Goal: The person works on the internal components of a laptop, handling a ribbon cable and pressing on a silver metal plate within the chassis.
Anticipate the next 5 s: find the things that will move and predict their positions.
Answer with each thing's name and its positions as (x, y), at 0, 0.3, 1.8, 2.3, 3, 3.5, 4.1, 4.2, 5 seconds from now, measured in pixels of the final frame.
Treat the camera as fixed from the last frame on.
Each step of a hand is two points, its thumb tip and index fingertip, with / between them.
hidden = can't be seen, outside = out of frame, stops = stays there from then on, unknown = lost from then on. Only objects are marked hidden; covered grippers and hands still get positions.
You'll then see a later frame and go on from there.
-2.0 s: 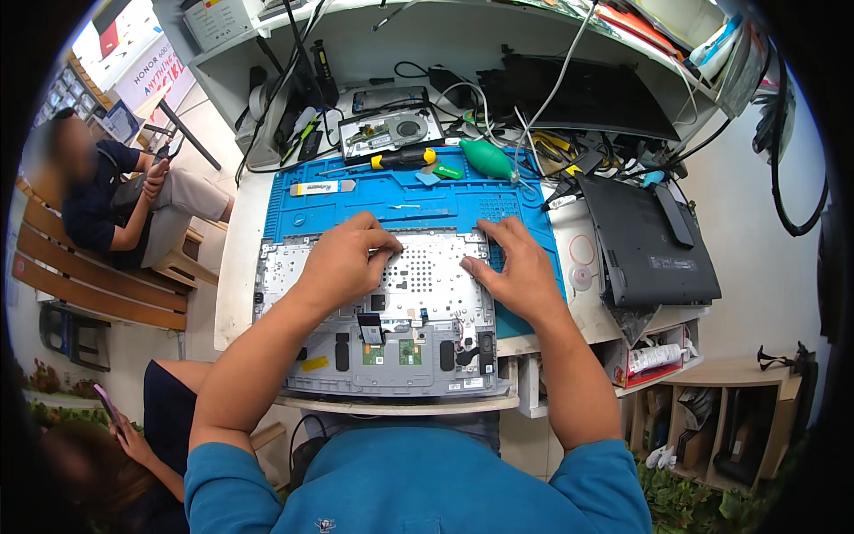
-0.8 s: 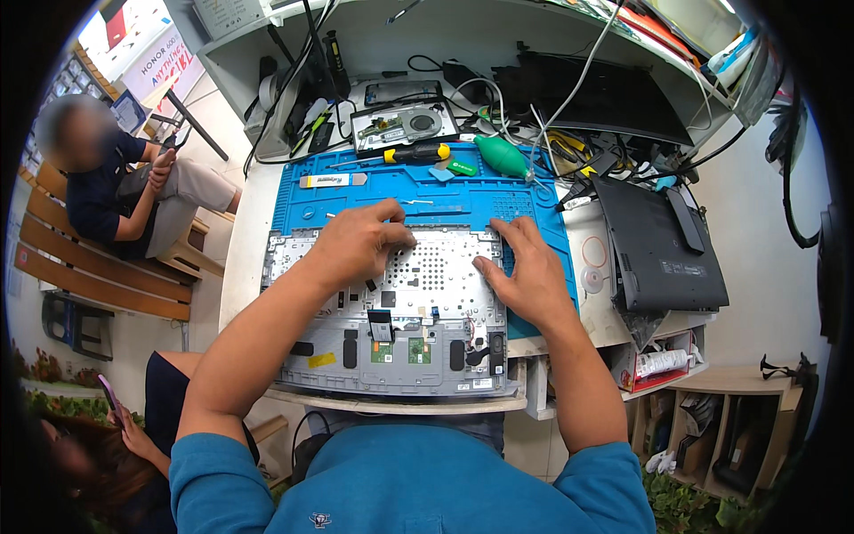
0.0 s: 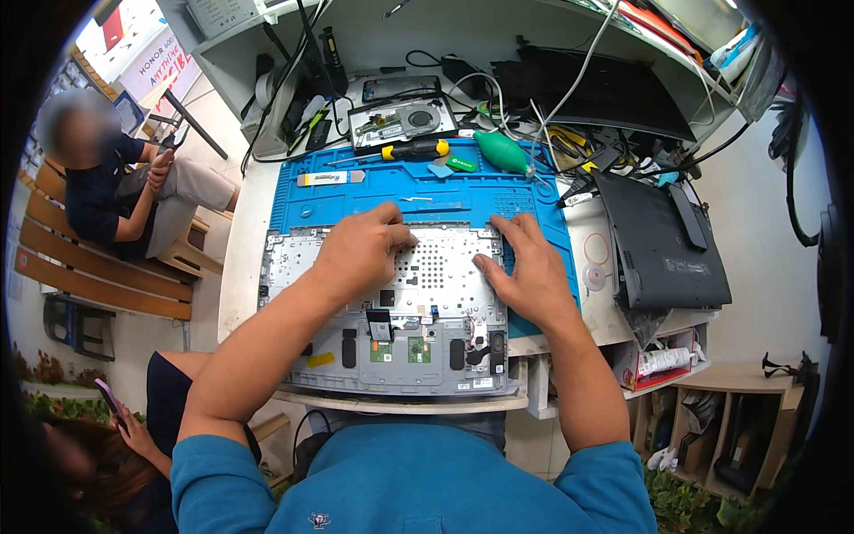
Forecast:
left hand: (393, 251)/(412, 245) (395, 244)/(413, 238) (398, 245)/(415, 241) (401, 246)/(415, 243) (401, 232)/(413, 227) (427, 240)/(440, 234) (427, 249)/(442, 241) (427, 250)/(441, 242) (432, 239)/(436, 237)

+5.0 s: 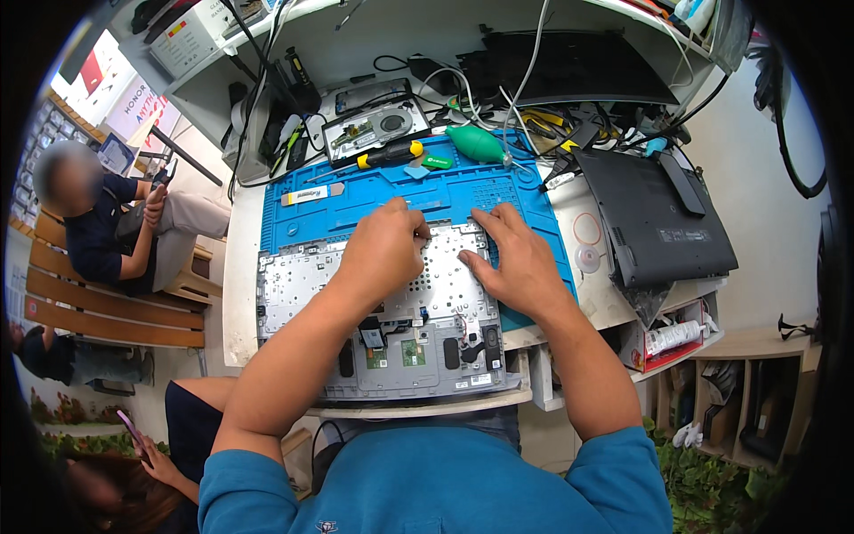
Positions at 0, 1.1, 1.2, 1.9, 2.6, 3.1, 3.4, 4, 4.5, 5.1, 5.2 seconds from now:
left hand: (416, 241)/(421, 238) (416, 240)/(423, 237) (416, 240)/(423, 236) (419, 241)/(424, 236) (413, 245)/(428, 239) (406, 240)/(427, 235) (406, 239)/(429, 233) (379, 218)/(387, 202) (354, 282)/(368, 272) (356, 282)/(370, 270) (362, 281)/(378, 271)

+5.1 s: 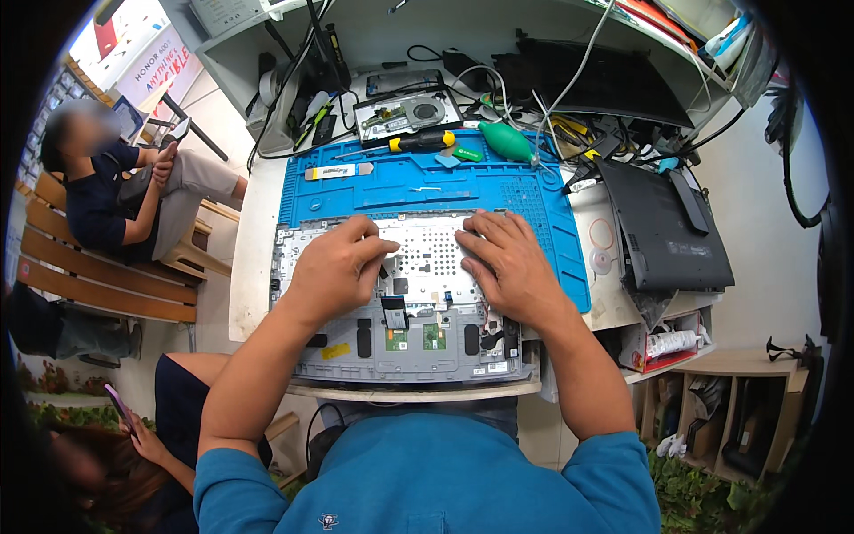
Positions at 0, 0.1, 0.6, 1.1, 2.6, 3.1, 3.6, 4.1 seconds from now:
left hand: (377, 263)/(394, 252) (384, 263)/(401, 253) (399, 259)/(417, 250) (393, 269)/(411, 262) (370, 303)/(391, 291) (361, 291)/(381, 276) (378, 298)/(389, 288) (376, 302)/(391, 294)
right hand: (471, 262)/(462, 235) (474, 260)/(463, 236) (479, 257)/(465, 239) (479, 256)/(468, 237) (487, 262)/(468, 236) stops

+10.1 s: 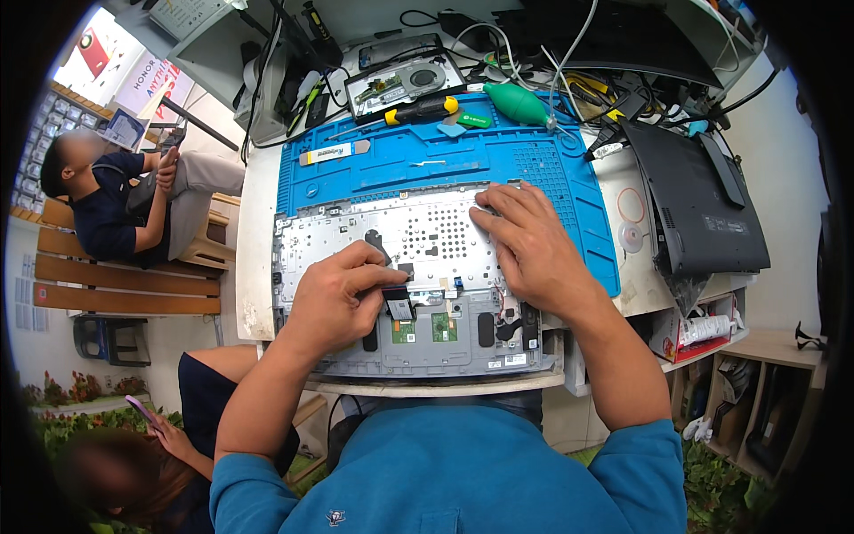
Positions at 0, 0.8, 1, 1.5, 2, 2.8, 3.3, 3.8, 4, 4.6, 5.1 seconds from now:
left hand: (376, 293)/(401, 277) (371, 285)/(394, 266) (375, 277)/(390, 263) (330, 205)/(339, 193) (342, 201)/(357, 191) (351, 245)/(362, 235) (349, 246)/(359, 235) (351, 242)/(360, 231) (343, 232)/(351, 223) (318, 231)/(330, 219) (319, 279)/(330, 266)

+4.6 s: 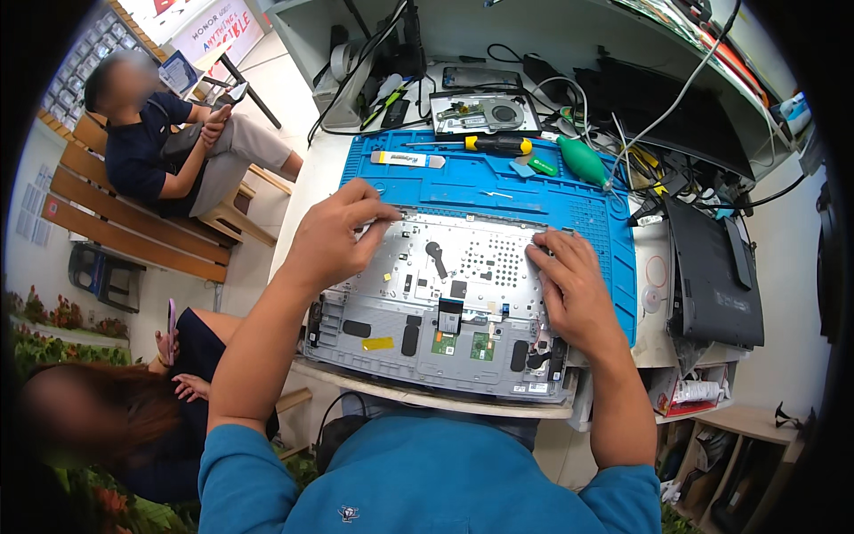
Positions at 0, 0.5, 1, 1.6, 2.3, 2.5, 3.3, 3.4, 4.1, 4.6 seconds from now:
left hand: (378, 230)/(392, 221) (366, 275)/(380, 266) (375, 305)/(391, 295) (385, 323)/(402, 314) (382, 328)/(409, 315) (381, 325)/(410, 315) (382, 326)/(402, 314) (383, 327)/(404, 316) (373, 315)/(394, 303) (367, 320)/(385, 313)

